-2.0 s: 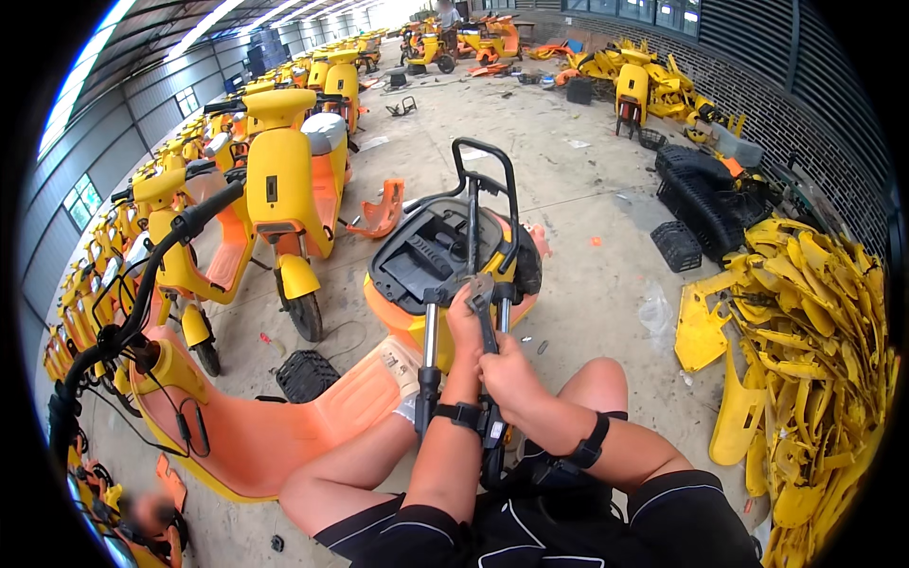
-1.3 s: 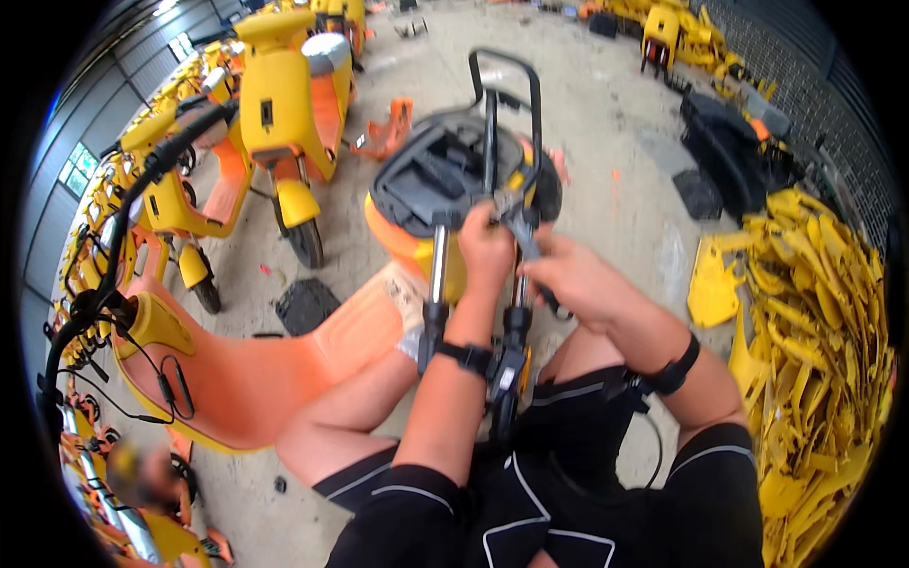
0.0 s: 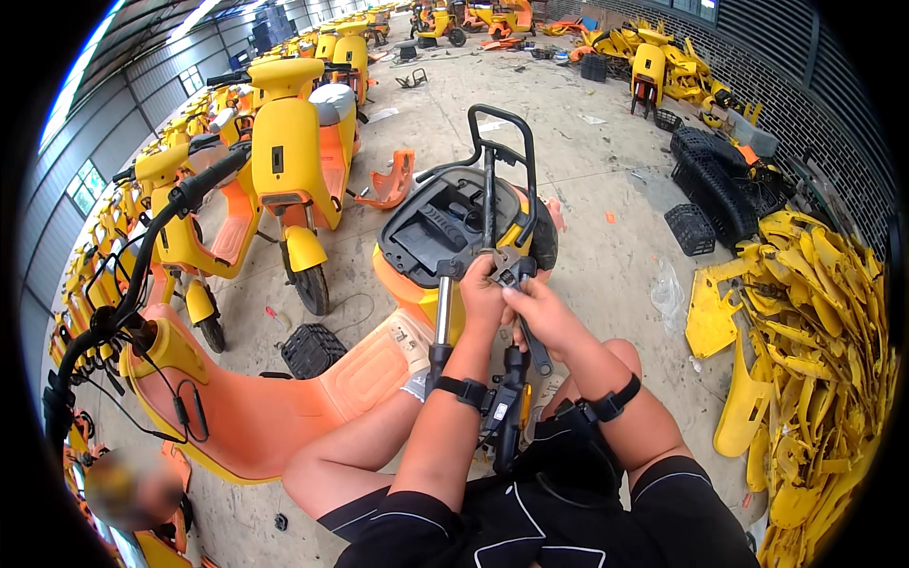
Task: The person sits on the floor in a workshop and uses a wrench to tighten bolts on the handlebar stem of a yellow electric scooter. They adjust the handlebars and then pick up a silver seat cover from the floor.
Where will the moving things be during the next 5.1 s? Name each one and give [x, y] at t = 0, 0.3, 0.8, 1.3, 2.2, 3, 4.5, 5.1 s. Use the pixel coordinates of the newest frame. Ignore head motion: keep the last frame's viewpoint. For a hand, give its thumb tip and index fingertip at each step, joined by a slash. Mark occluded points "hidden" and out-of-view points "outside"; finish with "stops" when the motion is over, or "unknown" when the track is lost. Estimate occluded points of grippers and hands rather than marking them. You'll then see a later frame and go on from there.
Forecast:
adjustable wrench with black handle: [524, 310] [536, 301] [524, 305] [521, 304] [529, 301] [530, 299] [557, 267] [543, 244]
right hand: [509, 290]/[509, 302] [516, 280]/[517, 293] [515, 286]/[513, 304] [511, 282]/[510, 301] [511, 279]/[513, 299] [520, 280]/[516, 297] [554, 265]/[552, 273] [539, 241]/[535, 243]

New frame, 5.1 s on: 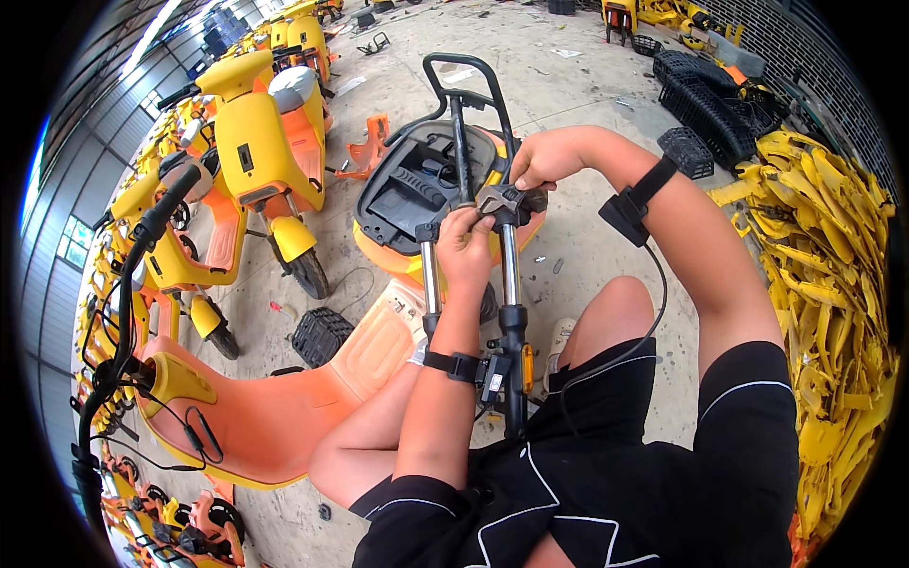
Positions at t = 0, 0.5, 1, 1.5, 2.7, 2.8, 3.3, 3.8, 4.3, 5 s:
adjustable wrench with black handle: [525, 189] [521, 185] [509, 180] [497, 180] [514, 174] [515, 176] [522, 174] [526, 177] [537, 204] [525, 236]
right hand: [519, 187]/[517, 189] [520, 184]/[514, 188] [507, 176]/[500, 179] [494, 180]/[489, 181] [509, 181]/[505, 182] [508, 182]/[504, 180] [520, 186]/[515, 185] [519, 191]/[516, 189] [519, 211]/[535, 210] [524, 256]/[514, 226]

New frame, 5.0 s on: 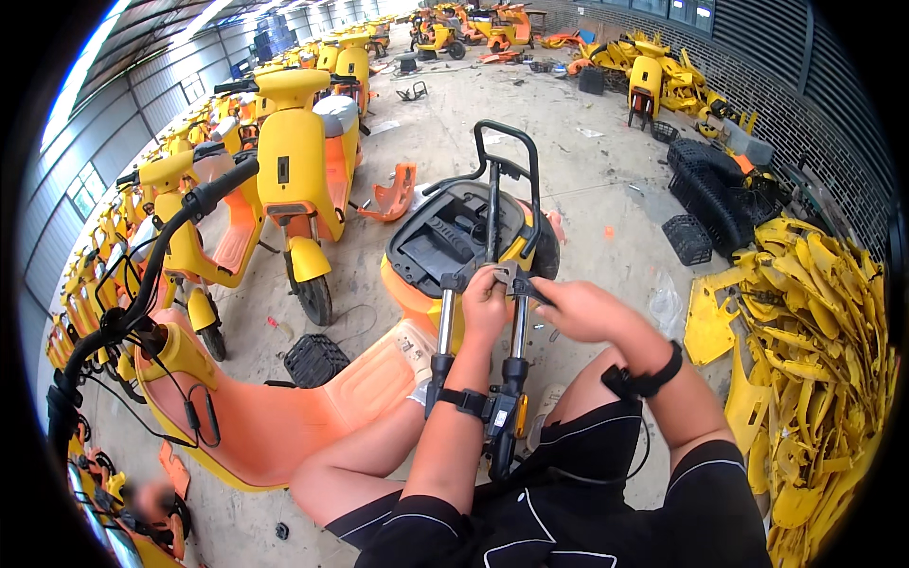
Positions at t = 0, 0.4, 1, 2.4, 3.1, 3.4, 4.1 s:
adjustable wrench with black handle: [544, 295] [541, 305] [552, 290] [513, 301] [539, 302] [553, 298] [564, 257]
left hand: [501, 281]/[506, 269] [495, 285]/[504, 272] [504, 275]/[510, 264] [513, 275]/[516, 259] [515, 274]/[520, 258] [516, 272]/[519, 261] [522, 269]/[519, 261]
right hand: [541, 311]/[535, 286] [542, 304]/[528, 299] [553, 288]/[540, 281] [512, 310]/[513, 299] [542, 296]/[534, 291] [554, 298]/[547, 291] [573, 255]/[567, 257]

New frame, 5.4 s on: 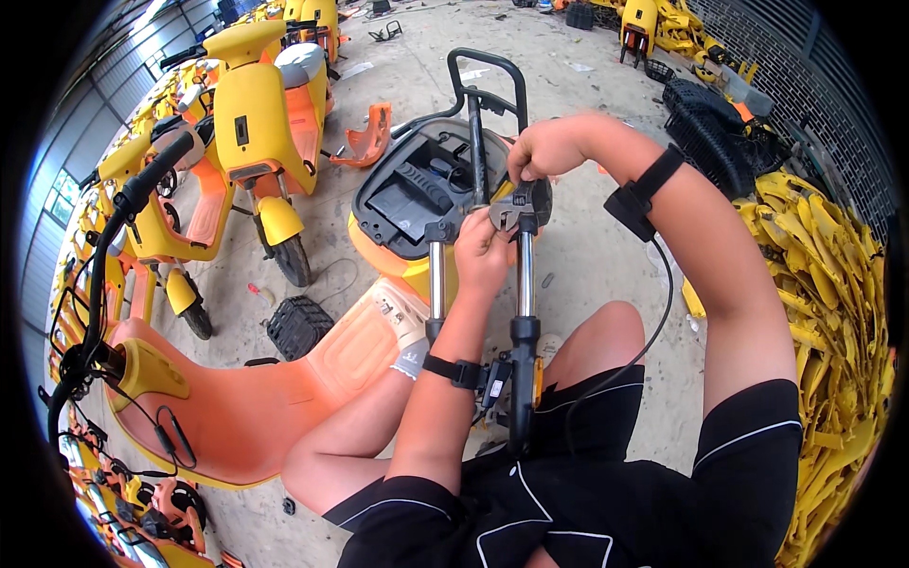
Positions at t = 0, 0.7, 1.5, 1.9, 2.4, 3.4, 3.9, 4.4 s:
adjustable wrench with black handle: [527, 190] [543, 193] [549, 255] [531, 274] [498, 280] [543, 269] [565, 239] [563, 214]
right hand: [529, 176]/[519, 183] [543, 213]/[542, 193] [555, 276]/[548, 249] [541, 287]/[527, 274] [488, 298]/[491, 283] [538, 283]/[537, 273] [576, 239]/[571, 247] [572, 207]/[574, 217]

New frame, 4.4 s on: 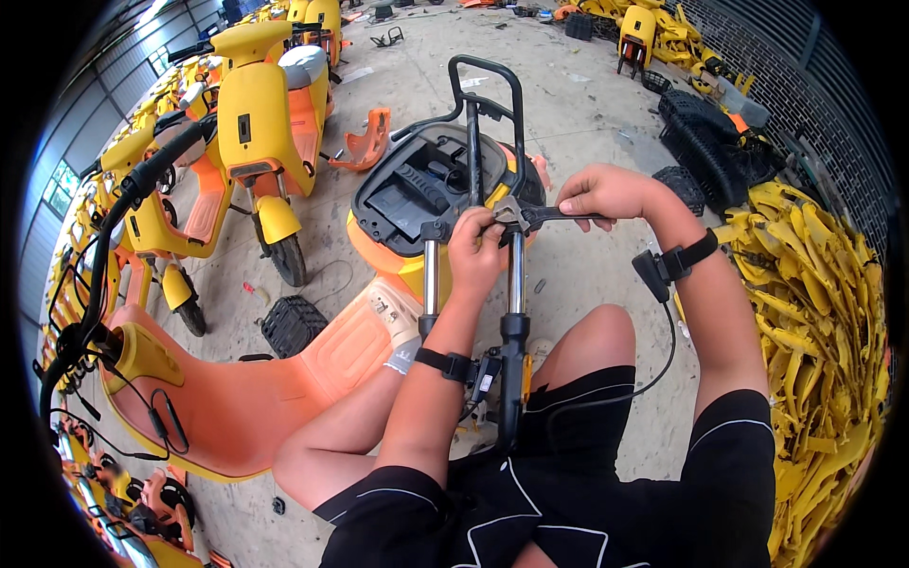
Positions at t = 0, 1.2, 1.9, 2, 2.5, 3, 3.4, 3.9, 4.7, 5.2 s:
adjustable wrench with black handle: [555, 214] [556, 236] [499, 287] [491, 303] [560, 239] [561, 211] [540, 192] [526, 195] [526, 199] [528, 205]
right hand: [564, 208]/[566, 218] [560, 233]/[560, 245] [497, 294]/[493, 302] [489, 310]/[486, 313] [569, 237]/[567, 246] [567, 209]/[567, 217] [548, 183]/[549, 191] [519, 198]/[543, 191] [518, 217]/[549, 196] [517, 217]/[559, 208]

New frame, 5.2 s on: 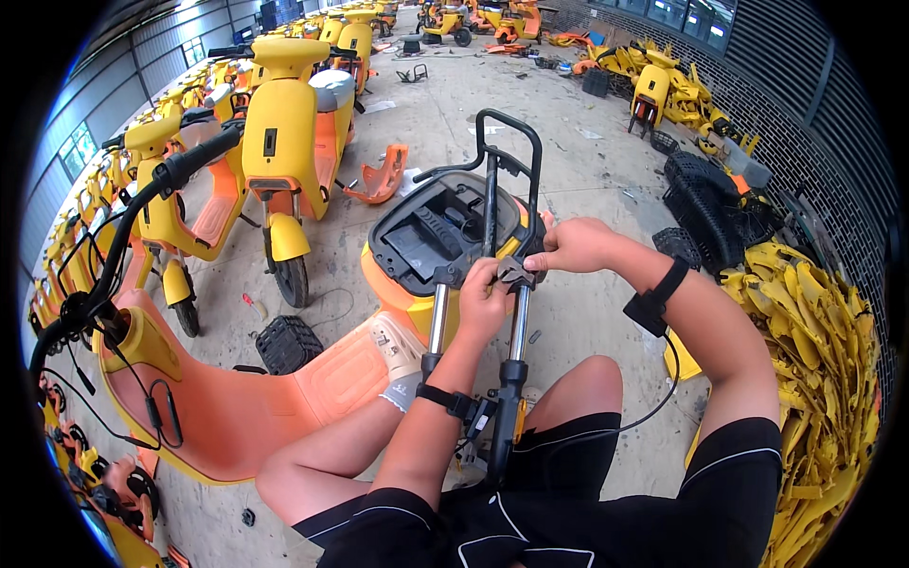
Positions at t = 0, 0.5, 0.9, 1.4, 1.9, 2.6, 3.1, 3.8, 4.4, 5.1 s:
adjustable wrench with black handle: [537, 260] [542, 260] [547, 273] [540, 302] [513, 321] [533, 310] [543, 306] [537, 308] stops
right hand: [526, 270]/[565, 265] [543, 280]/[560, 261] [537, 288]/[559, 276] [544, 318]/[551, 300] [508, 343]/[509, 326] [539, 325]/[540, 310] [555, 320]/[553, 302] [541, 326]/[541, 291] [538, 332]/[535, 305] [533, 325]/[536, 301]

